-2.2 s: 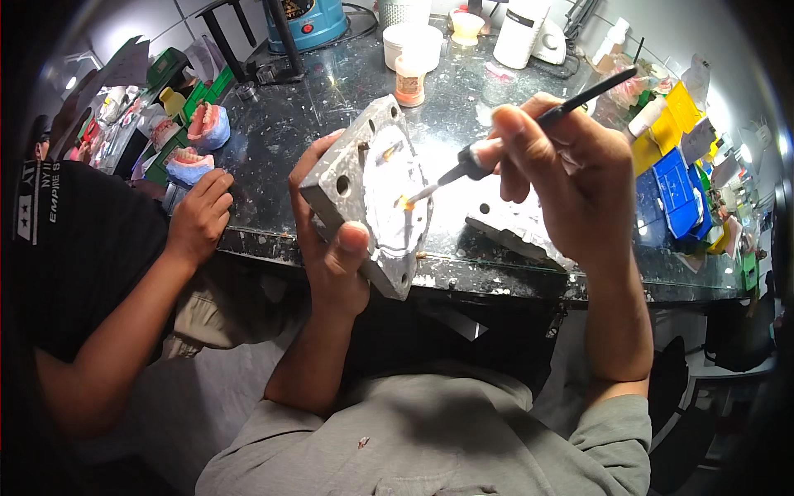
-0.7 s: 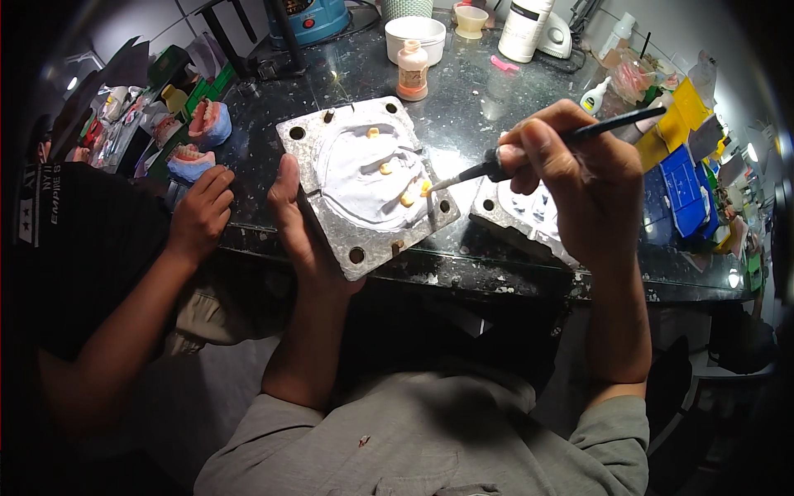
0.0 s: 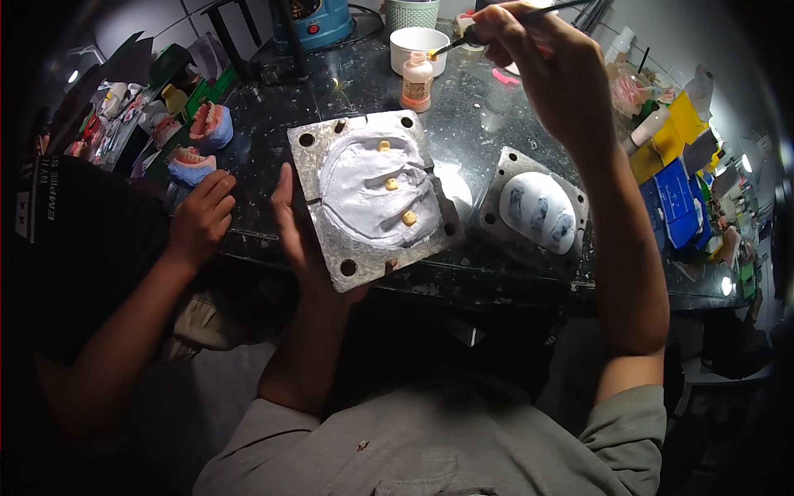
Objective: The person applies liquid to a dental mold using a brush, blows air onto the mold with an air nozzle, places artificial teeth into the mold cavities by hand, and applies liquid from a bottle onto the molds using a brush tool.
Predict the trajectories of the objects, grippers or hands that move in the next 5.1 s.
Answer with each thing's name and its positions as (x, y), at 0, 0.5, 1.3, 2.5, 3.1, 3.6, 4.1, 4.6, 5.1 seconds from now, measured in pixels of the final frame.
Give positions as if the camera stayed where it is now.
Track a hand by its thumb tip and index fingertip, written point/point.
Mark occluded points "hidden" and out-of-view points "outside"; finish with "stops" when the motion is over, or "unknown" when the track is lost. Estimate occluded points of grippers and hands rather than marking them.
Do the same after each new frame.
metal dental flask half with white plaster and yellow teeth: (373, 196) (397, 199) (392, 192) (410, 381) (419, 365) stops
black-handled brush: (502, 25) (445, 6) (433, 18) hidden hidden hidden hidden hidden hidden
metal air nozzle gun with hose: hidden hidden hidden (570, 306) (527, 432) (435, 442) (453, 431) (465, 436) (458, 440)
left hand: (275, 195)/(308, 148) (293, 190)/(336, 163) (311, 191)/(336, 154) (372, 346)/(419, 354) (404, 354)/(422, 346) (408, 372)/(423, 345) (415, 375)/(424, 339) (426, 376)/(426, 343) (424, 374)/(424, 342)
right hand: (493, 24)/(491, 12) (453, 7)/outside (431, 32)/(440, 12) (557, 318)/(563, 308) (514, 436)/(527, 416) (428, 448)/(436, 436) (443, 434)/(453, 424) (455, 440)/(464, 429) (446, 445)/(455, 434)

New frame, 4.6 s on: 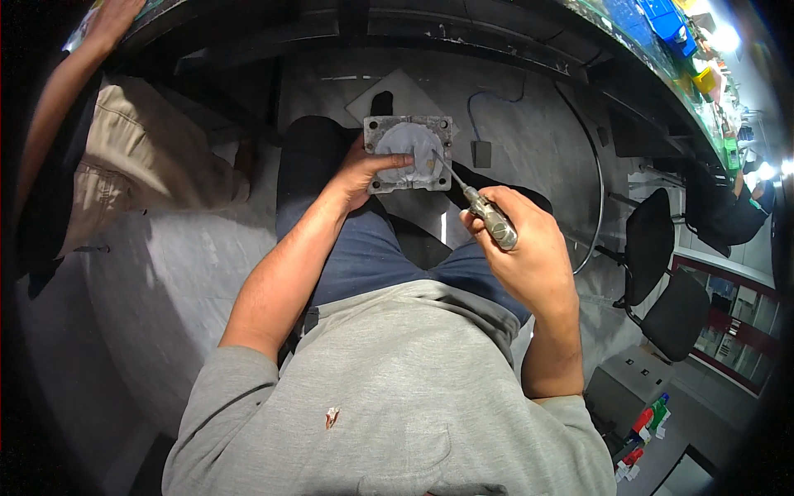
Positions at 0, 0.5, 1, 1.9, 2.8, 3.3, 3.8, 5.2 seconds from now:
metal air nozzle gun with hose: (486, 213) (479, 219) (483, 204) (488, 217) (477, 225) (473, 218) (463, 205) (439, 206)
left hand: (412, 161)/(403, 130) (409, 161)/(400, 130) (410, 161)/(400, 131) (409, 156)/(401, 128) (410, 156)/(401, 128) (407, 150)/(396, 126) (404, 151)/(395, 126) (380, 127)/(408, 132)
right hand: (474, 221)/(481, 204) (465, 229)/(472, 211) (472, 206)/(479, 194) (477, 222)/(485, 209) (467, 231)/(474, 214) (460, 226)/(470, 211) (448, 213)/(461, 199) (427, 213)/(440, 196)

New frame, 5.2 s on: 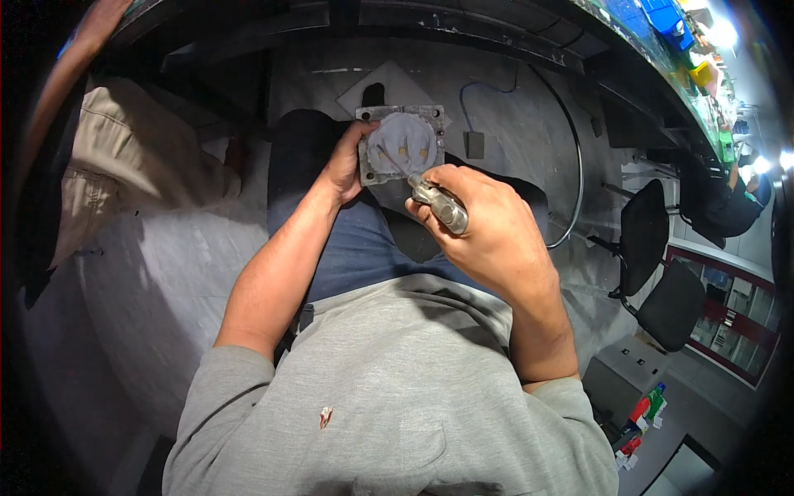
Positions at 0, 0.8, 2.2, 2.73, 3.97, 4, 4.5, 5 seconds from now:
metal air nozzle gun with hose: (434, 200) (440, 209) (446, 208) (447, 215) (464, 208) (465, 207) (469, 193) (453, 179)
left hand: (372, 120)/(401, 124) (381, 145)/(392, 122) (384, 145)/(389, 117) (385, 145)/(383, 115) (399, 147)/(393, 120) (399, 147)/(392, 121) (401, 148)/(393, 121) (403, 153)/(393, 123)
right hand: (423, 207)/(435, 189) (426, 223)/(441, 201) (432, 220)/(446, 201) (436, 223)/(451, 207) (452, 216)/(465, 201) (452, 215)/(466, 200) (453, 195)/(467, 183) (441, 186)/(450, 171)

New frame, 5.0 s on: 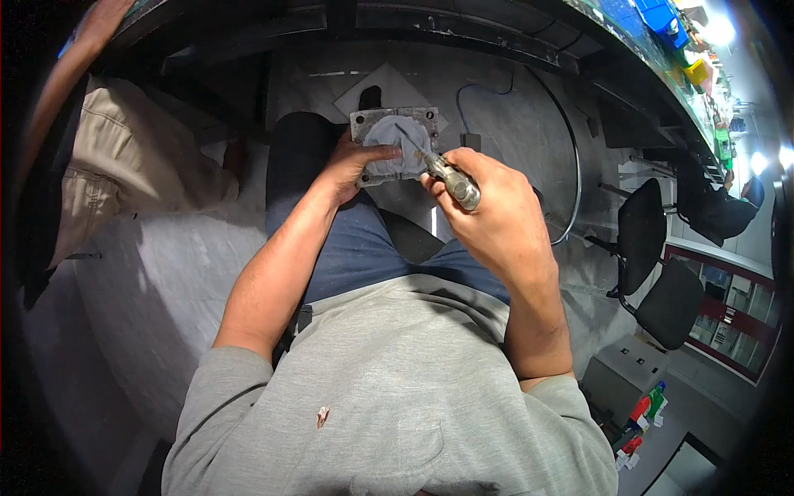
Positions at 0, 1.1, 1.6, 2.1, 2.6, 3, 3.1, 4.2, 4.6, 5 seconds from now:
metal air nozzle gun with hose: (450, 179) (472, 196) (483, 193) (467, 207) (463, 209) (475, 197) stops
right hand: (438, 186)/(448, 171) (460, 200)/(470, 185) (471, 196)/(478, 183) (455, 212)/(464, 198) (451, 218)/(461, 202) (459, 203)/(470, 187) (459, 204)/(468, 191) (465, 197)/(473, 184) stops

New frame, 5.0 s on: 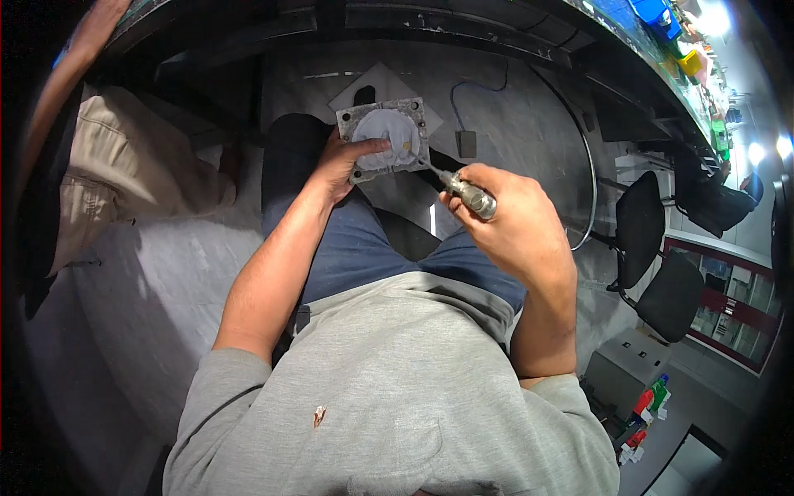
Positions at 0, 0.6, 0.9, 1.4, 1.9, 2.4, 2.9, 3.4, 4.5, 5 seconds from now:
metal air nozzle gun with hose: (465, 192) (467, 186) (446, 186) (452, 185) (454, 165) (452, 184) (441, 189) (443, 196) (446, 199) (437, 193)
left hand: (388, 144)/(381, 117) (387, 145)/(381, 118) (389, 147)/(382, 121) (386, 145)/(381, 121) (388, 149)/(385, 123) (361, 130)/(386, 122) (369, 145)/(387, 125) (370, 146)/(387, 127) (370, 123)/(392, 126) (369, 114)/(395, 124)
right hand: (457, 197)/(463, 184) (454, 200)/(464, 186) (438, 194)/(443, 182) (438, 192)/(445, 181) (440, 169)/(447, 157) (430, 191)/(440, 175) (425, 198)/(436, 186) (430, 211)/(439, 194) (427, 209)/(440, 187) (421, 204)/(435, 187)

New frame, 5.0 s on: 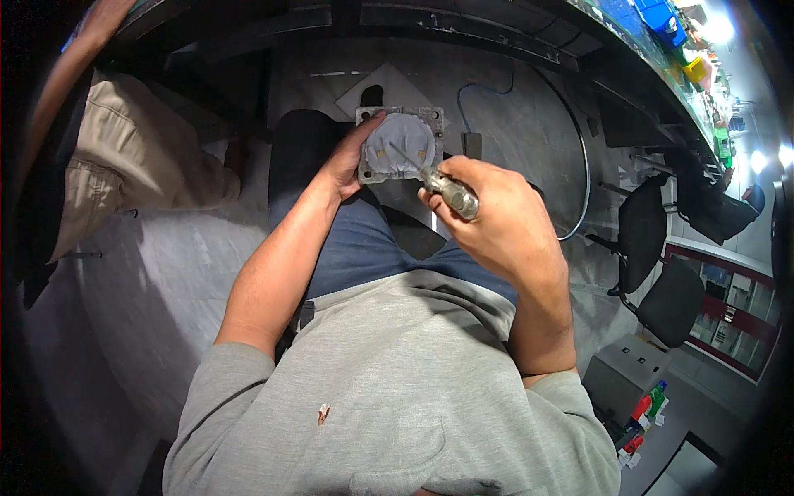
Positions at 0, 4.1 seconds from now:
right hand: (431, 200)/(445, 184) (430, 161)/(435, 153)

